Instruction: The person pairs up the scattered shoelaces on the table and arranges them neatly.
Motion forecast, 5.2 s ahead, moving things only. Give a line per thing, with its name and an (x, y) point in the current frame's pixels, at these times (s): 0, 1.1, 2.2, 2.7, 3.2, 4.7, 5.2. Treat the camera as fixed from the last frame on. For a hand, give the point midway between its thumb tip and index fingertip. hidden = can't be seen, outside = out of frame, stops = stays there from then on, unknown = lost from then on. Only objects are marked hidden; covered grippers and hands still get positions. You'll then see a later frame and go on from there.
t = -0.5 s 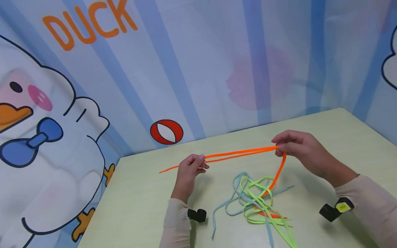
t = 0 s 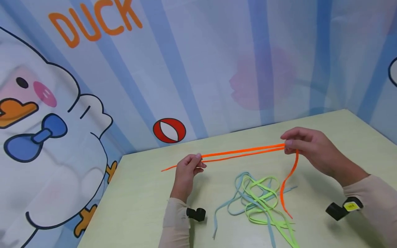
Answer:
orange shoelace: (254, 149) (252, 144) (248, 146) (247, 145) stops
left hand: (201, 154) (193, 152) (185, 151) (180, 152) (178, 151) (174, 150) (175, 152)
right hand: (277, 141) (285, 134) (287, 135) (288, 134) (291, 133) (295, 136) (296, 138)

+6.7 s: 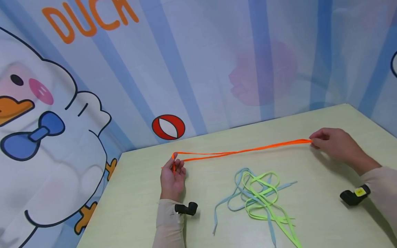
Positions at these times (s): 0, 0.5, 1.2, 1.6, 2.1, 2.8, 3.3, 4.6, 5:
left hand: (176, 153) (176, 154) (177, 155) (174, 155) (168, 156) (166, 155) (170, 153) (197, 151) (205, 153)
right hand: (301, 140) (300, 137) (300, 136) (300, 137) (300, 138) (302, 136) (305, 137) (286, 144) (270, 156)

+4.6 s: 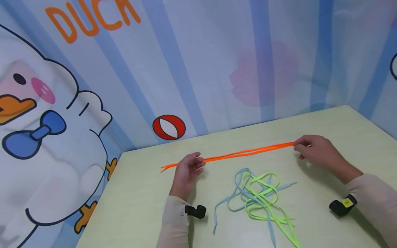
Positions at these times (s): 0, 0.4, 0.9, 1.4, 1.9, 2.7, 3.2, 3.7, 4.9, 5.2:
neon green shoelace: (261, 192) (261, 192) (261, 192) (261, 192) (261, 192) (259, 178) (256, 175) (255, 174) (251, 174) (248, 173)
left hand: (197, 151) (206, 153) (212, 155) (227, 164) (239, 172) (244, 177) (248, 180) (249, 182) (234, 174) (230, 170)
right hand: (285, 144) (270, 156) (261, 166) (257, 171) (259, 176) (259, 176) (255, 174) (254, 174) (258, 171) (259, 169)

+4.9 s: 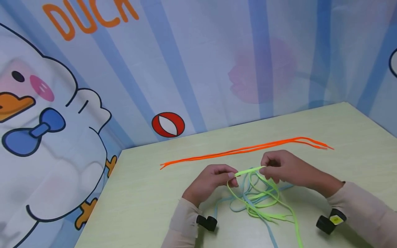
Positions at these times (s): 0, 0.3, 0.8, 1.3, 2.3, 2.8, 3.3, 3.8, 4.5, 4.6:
neon green shoelace: (249, 171) (247, 170) (248, 167) (248, 164) (249, 156) (248, 152) (248, 150) (248, 149) (244, 147) (244, 147)
left hand: (233, 171) (229, 168) (223, 165) (216, 161) (206, 156) (201, 155) (195, 153) (188, 152) stops
right hand: (256, 168) (257, 166) (261, 164) (263, 163) (266, 152) (270, 146) (273, 142) (274, 141) (279, 138) (280, 139)

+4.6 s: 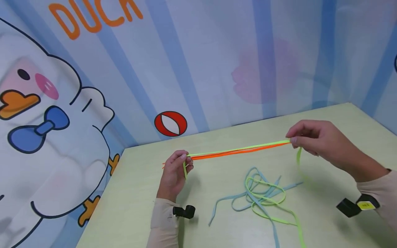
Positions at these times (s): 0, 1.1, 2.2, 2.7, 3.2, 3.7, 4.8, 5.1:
neon green shoelace: (247, 147) (246, 152) (246, 153) (246, 153) (246, 154) (247, 157) (247, 165) (247, 167)
left hand: (188, 151) (182, 152) (181, 156) (180, 156) (178, 157) (179, 159) (179, 166) (178, 167)
right hand: (283, 139) (289, 143) (297, 142) (301, 140) (302, 141) (304, 143) (306, 149) (309, 150)

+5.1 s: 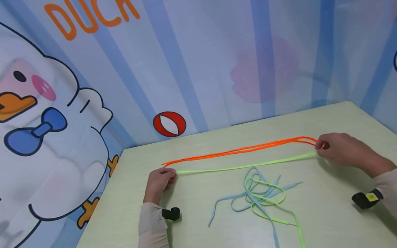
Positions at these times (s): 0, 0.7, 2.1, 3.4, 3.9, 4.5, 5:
neon green shoelace: (265, 200) (265, 200) (265, 200) (265, 200) (265, 200) (261, 189) (258, 188)
left hand: (177, 168) (171, 170) (193, 166) (229, 174) (235, 178) (243, 176) (244, 181)
right hand: (308, 149) (309, 151) (276, 170) (269, 183) (269, 182) (260, 183) (258, 183)

